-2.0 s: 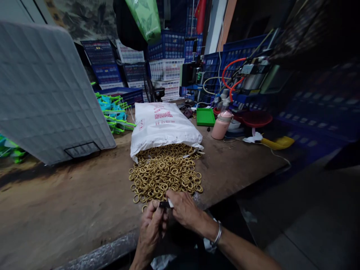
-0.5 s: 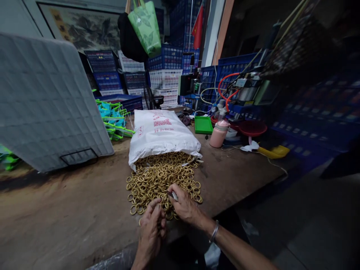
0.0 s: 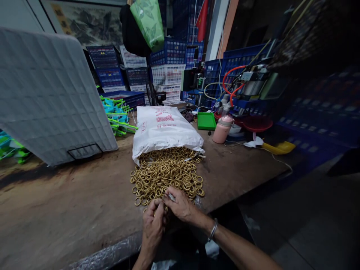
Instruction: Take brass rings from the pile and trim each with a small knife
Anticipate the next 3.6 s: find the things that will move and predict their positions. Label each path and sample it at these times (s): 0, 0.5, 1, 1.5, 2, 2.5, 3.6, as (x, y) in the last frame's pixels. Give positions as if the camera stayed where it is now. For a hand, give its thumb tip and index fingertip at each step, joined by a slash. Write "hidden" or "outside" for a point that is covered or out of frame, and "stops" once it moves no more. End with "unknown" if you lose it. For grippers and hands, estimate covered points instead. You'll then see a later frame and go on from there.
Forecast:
small knife with white handle: (170, 197) (172, 195) (172, 201) (173, 193) (173, 174) (180, 180) (174, 199)
bunch of brass rings: (164, 218) (162, 221) (161, 221) (163, 228) (158, 223) (161, 217) (166, 224)
brass ring: (164, 200) (164, 202) (165, 202) (165, 210) hidden hidden hidden
brass ring: hidden hidden hidden hidden hidden (174, 183) (167, 203)
left hand: (164, 201)/(165, 207) (164, 203)/(165, 210) (163, 203)/(163, 208) (165, 204)/(163, 212) (161, 202)/(164, 204) (163, 200)/(163, 201) (167, 204)/(169, 213)
right hand: (164, 196)/(168, 201) (166, 195)/(167, 202) (172, 203)/(168, 204) (180, 197)/(173, 194) (177, 175)/(172, 172) (175, 182)/(176, 185) (167, 197)/(171, 207)

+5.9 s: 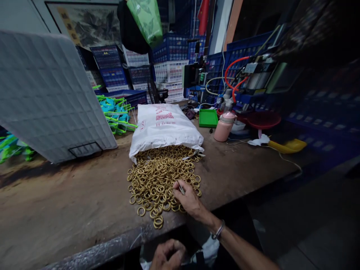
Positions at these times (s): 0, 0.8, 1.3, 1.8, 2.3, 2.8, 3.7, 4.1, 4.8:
small knife with white handle: (181, 189) (184, 220) (183, 227) (178, 237) (163, 230) (167, 211) (172, 213) (171, 220) (168, 226)
brass ring: (175, 189) (176, 225) (174, 227) (171, 235) (157, 253) (149, 253) hidden hidden hidden
brass ring: hidden hidden hidden hidden hidden (161, 207) (162, 218) (162, 218) (159, 226)
left hand: (183, 249)/(183, 256) (178, 228)/(177, 237) (174, 231)/(175, 237) (174, 239)/(173, 249) (157, 247)/(159, 250) (152, 231)/(155, 237) (161, 219)/(164, 227) (160, 219)/(161, 225) (161, 224)/(159, 230)
right hand: (174, 190)/(175, 191) (177, 221)/(181, 228) (178, 227)/(176, 232) (184, 244)/(177, 238) (167, 234)/(160, 219) (168, 215)/(163, 211) (164, 213)/(165, 219) (171, 223)/(167, 223) (174, 231)/(166, 221)

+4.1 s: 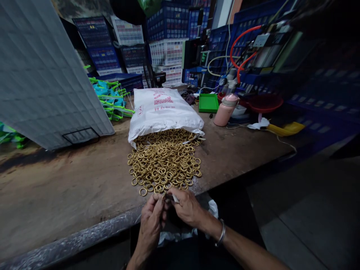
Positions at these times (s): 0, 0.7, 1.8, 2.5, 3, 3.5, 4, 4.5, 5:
small knife with white handle: (173, 198) (170, 203) (198, 177) (200, 167) (187, 162) (181, 168) (181, 169) (176, 178) (183, 170)
brass ring: (164, 197) (162, 204) hidden hidden hidden hidden hidden hidden hidden
bunch of brass rings: hidden hidden hidden (172, 207) (171, 200) (169, 193) (168, 187) hidden hidden
brass ring: hidden hidden hidden (196, 165) (178, 168) (173, 169) (173, 174) (170, 175) (172, 182)
left hand: (163, 197)/(164, 203) (164, 201)/(162, 207) (171, 206)/(173, 211) (175, 190)/(176, 197) (178, 174)/(178, 166) (174, 171)/(174, 174) (172, 173)/(172, 177) (170, 175)/(170, 178) (171, 179)/(171, 185)
right hand: (173, 200)/(169, 200) (176, 207)/(168, 199) (200, 181)/(194, 176) (197, 167)/(196, 169) (180, 168)/(180, 169) (174, 167)/(176, 171) (174, 168)/(176, 175) (181, 179)/(175, 178) (185, 174)/(181, 173)

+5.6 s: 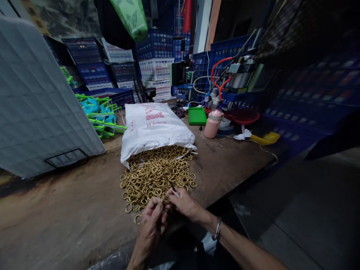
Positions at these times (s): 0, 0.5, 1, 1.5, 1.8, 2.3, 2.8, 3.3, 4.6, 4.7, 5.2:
small knife with white handle: (175, 193) (175, 195) (173, 196) (170, 200) (170, 198) (172, 200) (169, 207) (195, 172) (170, 196) stops
bunch of brass rings: (160, 223) (158, 222) (156, 224) (158, 230) (158, 230) (157, 227) (157, 227) (159, 228) hidden hidden hidden
brass ring: (166, 199) (166, 197) (164, 201) (161, 208) (163, 208) (163, 206) (163, 211) (166, 210) hidden hidden hidden
left hand: (162, 202)/(162, 204) (158, 201)/(159, 206) (162, 202)/(161, 204) (163, 204)/(162, 206) (163, 207)/(161, 208) (164, 205)/(162, 207) (164, 205)/(160, 208) (166, 210)/(166, 203) (161, 203)/(161, 206) stops
right hand: (167, 194)/(169, 199) (167, 193)/(170, 200) (168, 197)/(171, 203) (161, 201)/(163, 206) (161, 199)/(164, 207) (171, 201)/(170, 205) (175, 207)/(169, 206) (196, 175)/(193, 174) (163, 195)/(164, 200) (162, 196)/(166, 203) (161, 199)/(163, 203)

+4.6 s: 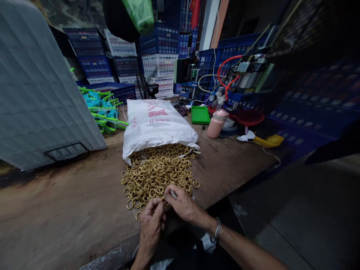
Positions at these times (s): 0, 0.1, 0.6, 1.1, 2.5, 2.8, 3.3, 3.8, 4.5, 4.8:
small knife with white handle: (173, 195) (173, 194) (172, 196) (173, 196) (199, 181) (198, 184) (181, 205) (181, 210) (179, 220) (176, 225)
brass ring: (164, 200) (164, 199) (162, 200) (164, 203) (169, 210) hidden hidden hidden hidden hidden
brass ring: hidden hidden hidden hidden hidden (193, 186) (173, 207) (174, 214) (172, 219) (168, 222)
left hand: (164, 201)/(163, 204) (164, 201)/(163, 203) (163, 202)/(164, 206) (165, 204)/(163, 210) (168, 207)/(169, 203) (169, 208)/(169, 211) (170, 210)/(171, 214) (176, 218)/(177, 225) (170, 222)/(172, 227) (170, 224)/(172, 229)
right hand: (165, 194)/(167, 199) (165, 194)/(169, 202) (164, 197)/(166, 202) (165, 196)/(164, 201) (199, 184)/(198, 183) (199, 187)/(195, 184) (177, 207)/(175, 206) (175, 209)/(178, 215) (179, 221)/(175, 223) (182, 230)/(172, 227)

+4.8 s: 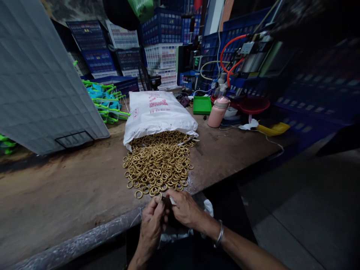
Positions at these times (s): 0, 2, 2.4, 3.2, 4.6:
small knife with white handle: (170, 201) (140, 201) (164, 206) (178, 185) (166, 192)
brass ring: (138, 194) (139, 193) (157, 212) (170, 191) (159, 213)
left hand: (164, 199)/(166, 204) (161, 222)/(165, 229) (159, 212)/(162, 216) (172, 192)/(174, 201) (158, 214)/(164, 222)
right hand: (176, 206)/(167, 203) (148, 205)/(139, 200) (162, 212)/(159, 211) (170, 186)/(173, 193) (174, 195)/(165, 193)

